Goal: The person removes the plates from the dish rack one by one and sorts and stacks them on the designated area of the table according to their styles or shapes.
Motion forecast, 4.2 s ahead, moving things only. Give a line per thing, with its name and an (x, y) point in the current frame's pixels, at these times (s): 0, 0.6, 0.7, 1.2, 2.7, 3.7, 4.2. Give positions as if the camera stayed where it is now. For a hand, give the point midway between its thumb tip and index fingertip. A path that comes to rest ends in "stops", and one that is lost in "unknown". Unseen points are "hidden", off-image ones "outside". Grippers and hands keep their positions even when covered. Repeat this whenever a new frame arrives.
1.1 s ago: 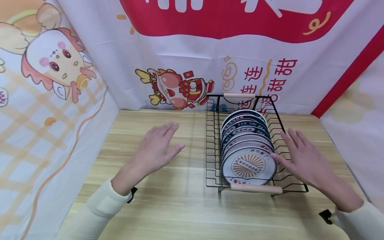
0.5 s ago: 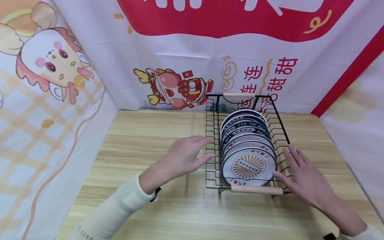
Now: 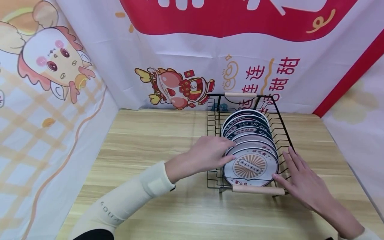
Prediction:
white plate with orange sunburst: (250, 167) (250, 167) (250, 166) (250, 167) (249, 135) (176, 112) (180, 121)
left hand: (233, 152) (240, 155) (241, 155) (241, 156) (226, 133) (161, 116) (166, 124)

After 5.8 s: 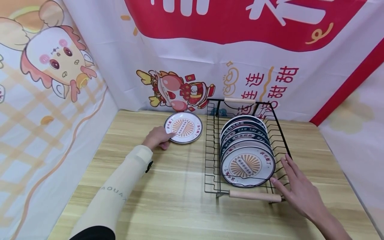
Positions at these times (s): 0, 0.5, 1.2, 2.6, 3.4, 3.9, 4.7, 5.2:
white plate with orange sunburst: (247, 166) (247, 166) (247, 166) (247, 166) (247, 166) (247, 165) (248, 161) (249, 154)
left hand: (168, 138) (162, 136) (181, 124) (235, 155) (236, 155) (233, 155) (233, 151) (232, 146)

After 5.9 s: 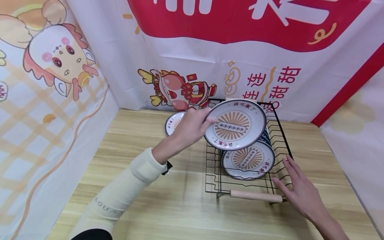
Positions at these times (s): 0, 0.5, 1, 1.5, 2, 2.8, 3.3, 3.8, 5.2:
white plate with orange sunburst: (234, 125) (200, 109) (181, 113) (176, 120) (177, 125) (179, 126) (182, 127) (185, 126) (186, 126)
left hand: (213, 119) (180, 107) (164, 113) (160, 121) (161, 125) (162, 129) (165, 131) (167, 131) (176, 117)

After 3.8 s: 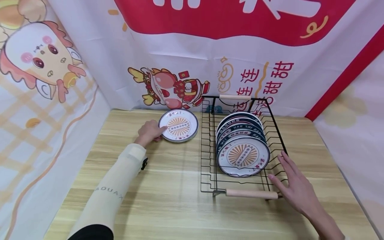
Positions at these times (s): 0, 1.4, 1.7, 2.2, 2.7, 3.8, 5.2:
left hand: (160, 131) (169, 117) (182, 116) (215, 131) (230, 144) (232, 149) (231, 147)

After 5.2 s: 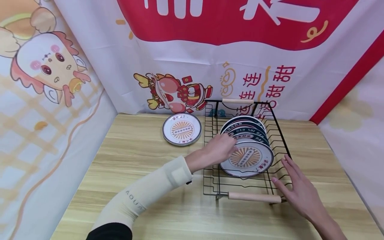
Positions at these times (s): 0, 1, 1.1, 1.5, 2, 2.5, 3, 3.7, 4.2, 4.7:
white plate with orange sunburst: (246, 157) (235, 139) (231, 137) (207, 122) (178, 114) (164, 123) (161, 127) (166, 129) (172, 130) (178, 130)
left hand: (233, 149) (217, 133) (212, 132) (189, 122) (162, 117) (150, 125) (148, 129) (151, 132) (157, 134) (162, 134)

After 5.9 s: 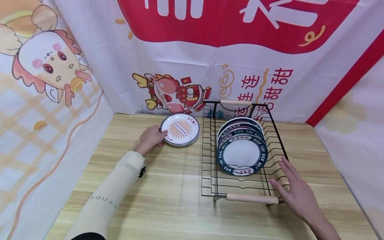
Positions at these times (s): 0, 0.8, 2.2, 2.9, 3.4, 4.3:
white plate with dark green lettered rim: (242, 155) (242, 155) (242, 155) (242, 154) (242, 154) (243, 141)
left hand: (162, 134) (186, 122) (226, 145) (232, 143) (232, 144) (229, 134)

